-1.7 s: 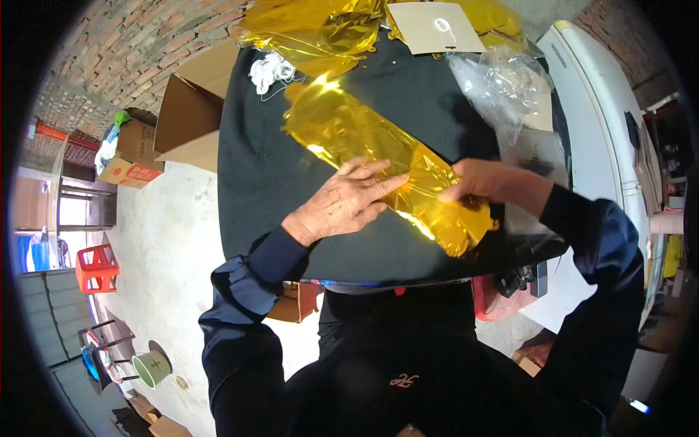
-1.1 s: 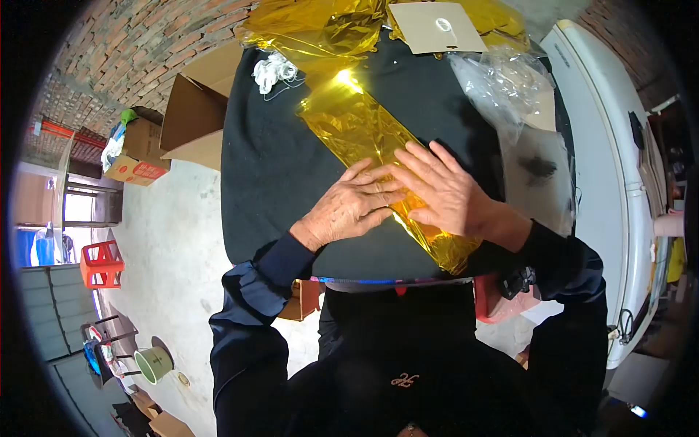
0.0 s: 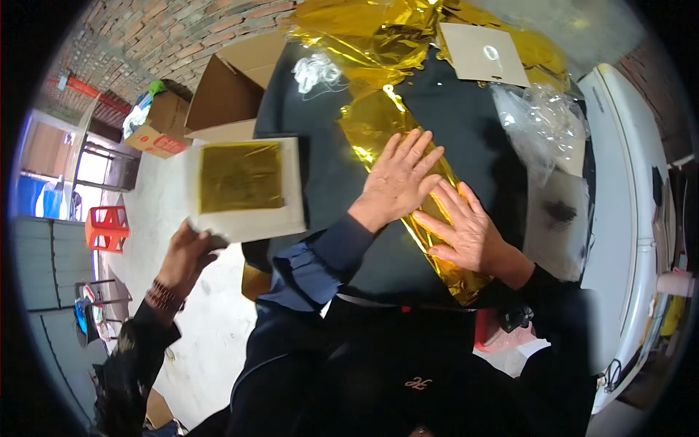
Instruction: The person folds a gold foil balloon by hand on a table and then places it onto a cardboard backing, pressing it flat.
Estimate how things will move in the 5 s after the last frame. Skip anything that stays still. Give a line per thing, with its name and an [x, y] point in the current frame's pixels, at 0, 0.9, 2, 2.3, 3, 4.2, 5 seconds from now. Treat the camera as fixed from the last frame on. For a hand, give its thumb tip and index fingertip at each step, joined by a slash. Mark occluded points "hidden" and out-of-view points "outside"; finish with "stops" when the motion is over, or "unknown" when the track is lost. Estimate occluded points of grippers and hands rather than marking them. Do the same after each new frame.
packaged gold balloon on cardboard backing: [246, 188] [246, 188] [241, 219] [250, 220] [253, 215] stops
left hand: [438, 179]/[441, 147] [432, 174]/[436, 140] [223, 239]/[222, 241] [230, 240]/[227, 243] [231, 242]/[226, 239] [283, 232]/[269, 213] [375, 269]/[348, 230]

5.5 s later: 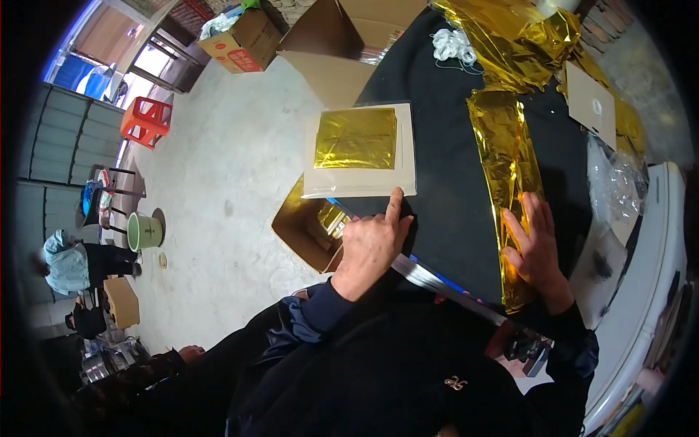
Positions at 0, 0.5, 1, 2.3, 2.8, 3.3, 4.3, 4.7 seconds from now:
long gold foil balloon: [512, 192] [511, 192] [511, 193] [512, 195] [515, 196] [514, 197] [521, 194] [523, 204]
packaged gold balloon on cardboard backing: [359, 151] [360, 154] [361, 155] [375, 161] hidden hidden hidden hidden
left hand: [405, 222]/[395, 188] [399, 214]/[397, 197] [396, 213]/[397, 197] [325, 184]/[323, 192] [127, 301]/[121, 280] [145, 318]/[136, 286] [414, 228]/[417, 127] [529, 223]/[545, 200]
right hand: [506, 249]/[508, 213] [507, 248]/[509, 212] [507, 248]/[508, 212] [505, 249]/[509, 213] [506, 249]/[510, 213] [505, 249]/[510, 215] [494, 238]/[508, 205] [479, 239]/[502, 215]

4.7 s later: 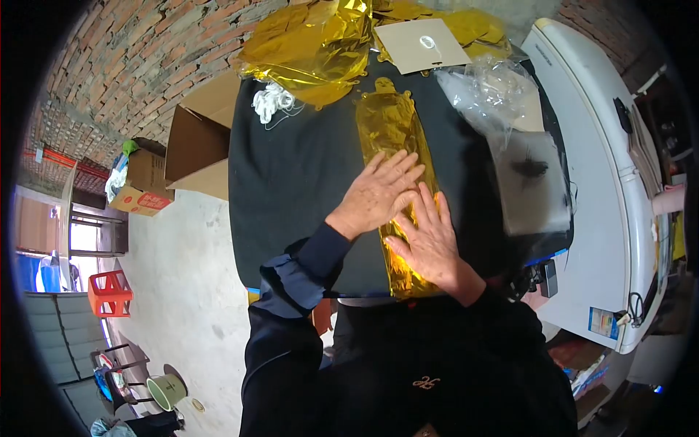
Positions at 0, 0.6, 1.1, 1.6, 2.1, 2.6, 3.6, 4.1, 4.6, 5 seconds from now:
long gold foil balloon: [402, 186] [403, 189] [406, 189] [411, 194] [409, 198] [409, 199] [404, 195] [404, 197] [405, 194] [402, 185]
right hand: [386, 241]/[393, 207] [397, 273]/[399, 227] [405, 195]/[413, 153] [415, 163]/[410, 131] [449, 274]/[439, 239] [452, 286]/[436, 247] [432, 251]/[425, 240] [428, 255]/[424, 247] [428, 254]/[423, 245] [428, 252]/[423, 238]

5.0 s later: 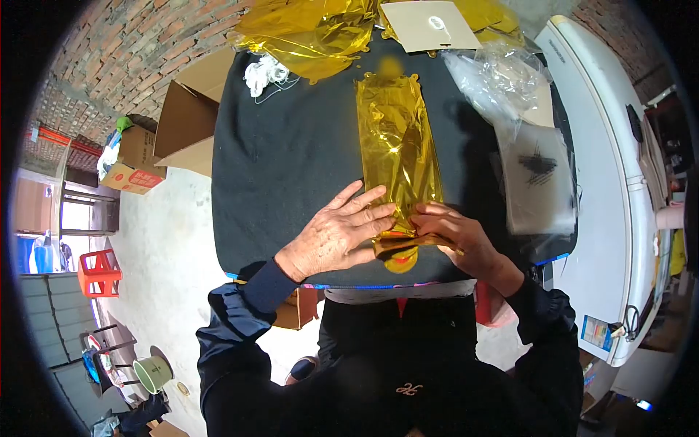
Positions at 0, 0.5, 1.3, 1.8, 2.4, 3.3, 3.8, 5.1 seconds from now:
long gold foil balloon: [400, 169] [400, 179] [401, 181] [404, 178] [406, 178] [405, 180] [403, 149] [405, 144]
left hand: [365, 249]/[390, 223] [377, 244]/[391, 221] [385, 246]/[382, 174] [381, 250]/[386, 178] [378, 250]/[397, 187] [377, 246]/[401, 200] [380, 226]/[384, 205] [375, 206]/[381, 196]
right hand: [423, 245]/[419, 230] [433, 252]/[421, 220] [432, 240]/[425, 224] [435, 235]/[412, 216] [427, 248]/[402, 227] [438, 244]/[425, 230] [435, 198]/[441, 199] [433, 203]/[441, 198]

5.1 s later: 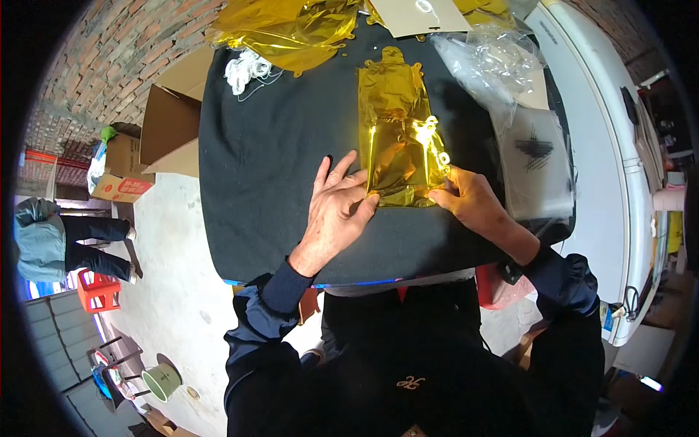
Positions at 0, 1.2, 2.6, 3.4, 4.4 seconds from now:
left hand: [370, 200]/[376, 189] [410, 204]/[377, 151] [413, 217]/[413, 164] [421, 220]/[411, 166] [416, 214]/[406, 171]
right hand: [431, 193]/[439, 188] [430, 193]/[434, 185] [425, 195]/[438, 190] [433, 188]/[446, 179] [404, 167]/[394, 132]

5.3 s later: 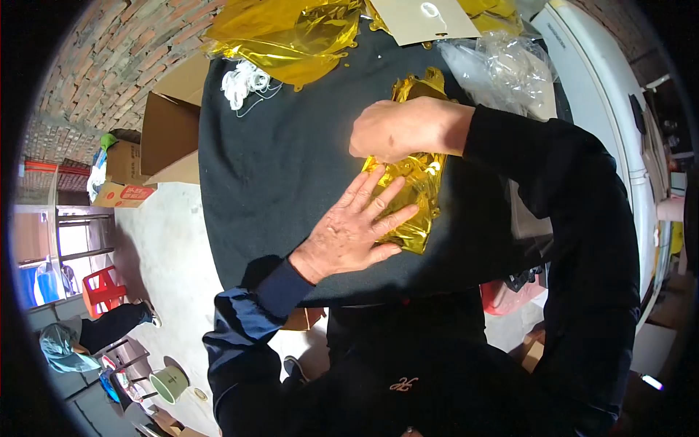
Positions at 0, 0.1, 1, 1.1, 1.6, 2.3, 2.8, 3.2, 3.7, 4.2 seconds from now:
long gold foil balloon: [410, 167] [409, 171] [402, 190] stops
left hand: [399, 250]/[418, 206] [386, 251]/[408, 207] [378, 217]/[367, 169] [379, 217]/[368, 170] [379, 221]/[368, 171] [382, 224]/[369, 172] [382, 224]/[368, 171] [380, 223]/[368, 172] [380, 226]/[370, 171] [386, 237]/[370, 172]
right hand: [384, 157]/[377, 152] [380, 159]/[371, 153] [384, 161]/[385, 147] [382, 147]/[384, 135] [415, 222]/[411, 214] [428, 196]/[428, 184] [420, 207]/[428, 201] [396, 209]/[404, 192] [389, 229]/[405, 165] [390, 227]/[377, 181]

